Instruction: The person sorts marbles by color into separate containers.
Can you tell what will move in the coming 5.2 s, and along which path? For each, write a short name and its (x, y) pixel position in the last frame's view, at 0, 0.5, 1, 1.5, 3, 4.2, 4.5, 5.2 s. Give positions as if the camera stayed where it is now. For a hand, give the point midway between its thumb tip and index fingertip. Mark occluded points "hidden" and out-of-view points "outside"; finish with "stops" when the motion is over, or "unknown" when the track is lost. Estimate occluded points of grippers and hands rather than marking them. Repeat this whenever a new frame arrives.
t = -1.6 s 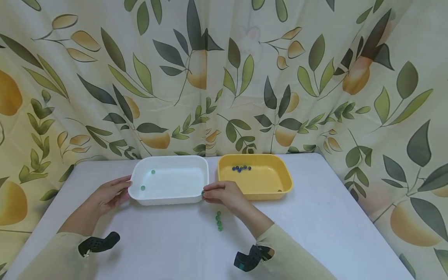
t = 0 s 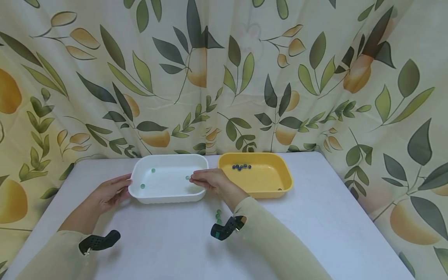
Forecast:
green glass marble: (188, 178) (143, 195) stops
right hand: (201, 174) (202, 174) (210, 180) (224, 193) (227, 207) stops

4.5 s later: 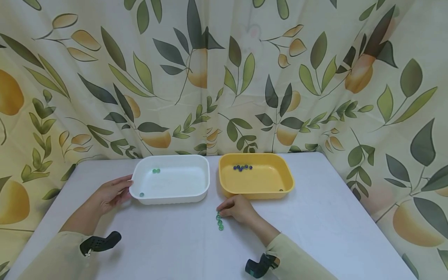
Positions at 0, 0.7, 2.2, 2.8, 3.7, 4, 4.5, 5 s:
green glass marble: (219, 213) (221, 212) (208, 206) (198, 191) (184, 182) (180, 180) (175, 176) (156, 172)
right hand: (226, 212) (229, 210) (217, 203) (207, 189) (195, 179) (191, 177) (188, 174) (189, 167)

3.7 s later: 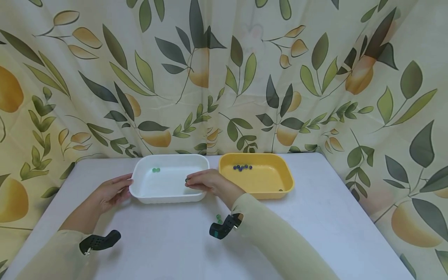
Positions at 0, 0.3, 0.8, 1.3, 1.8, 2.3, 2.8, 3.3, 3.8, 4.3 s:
green glass marble: (186, 181) (182, 179) (178, 176) (161, 171) stops
right hand: (195, 178) (191, 176) (188, 174) (189, 166) (192, 166) (205, 166) (218, 177) (226, 189) (235, 197) (235, 212)

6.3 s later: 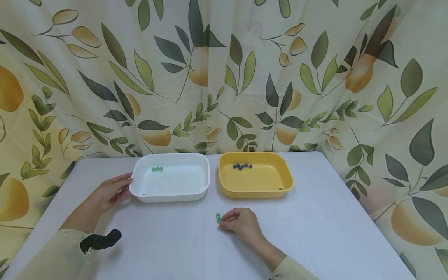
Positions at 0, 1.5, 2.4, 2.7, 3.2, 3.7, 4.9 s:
green glass marble: (221, 226) (217, 216) (198, 195) (194, 187) (190, 182) (186, 179) (183, 172)
right hand: (229, 224) (227, 214) (208, 192) (204, 186) (200, 179) (197, 175) (196, 171)

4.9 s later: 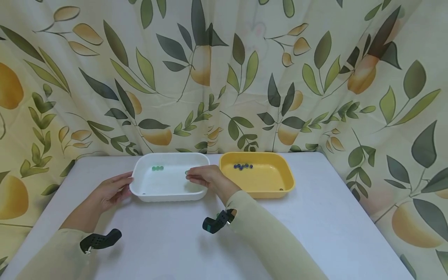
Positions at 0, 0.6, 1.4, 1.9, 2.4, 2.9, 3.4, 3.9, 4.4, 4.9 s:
green glass marble: (187, 173) (172, 174) stops
right hand: (197, 171) (197, 171) (200, 170) (214, 175) (228, 190) (236, 207) (231, 216) (229, 216) stops

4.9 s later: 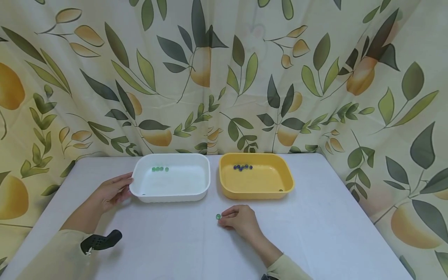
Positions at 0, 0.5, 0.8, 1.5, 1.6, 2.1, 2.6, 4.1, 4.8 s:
green glass marble: (219, 222) (220, 222) (221, 221) (217, 215) (215, 212) (205, 193) (196, 180) (158, 170) (158, 170)
right hand: (228, 219) (228, 218) (228, 218) (226, 212) (224, 208) (212, 190) (205, 177) (198, 172) (200, 171)

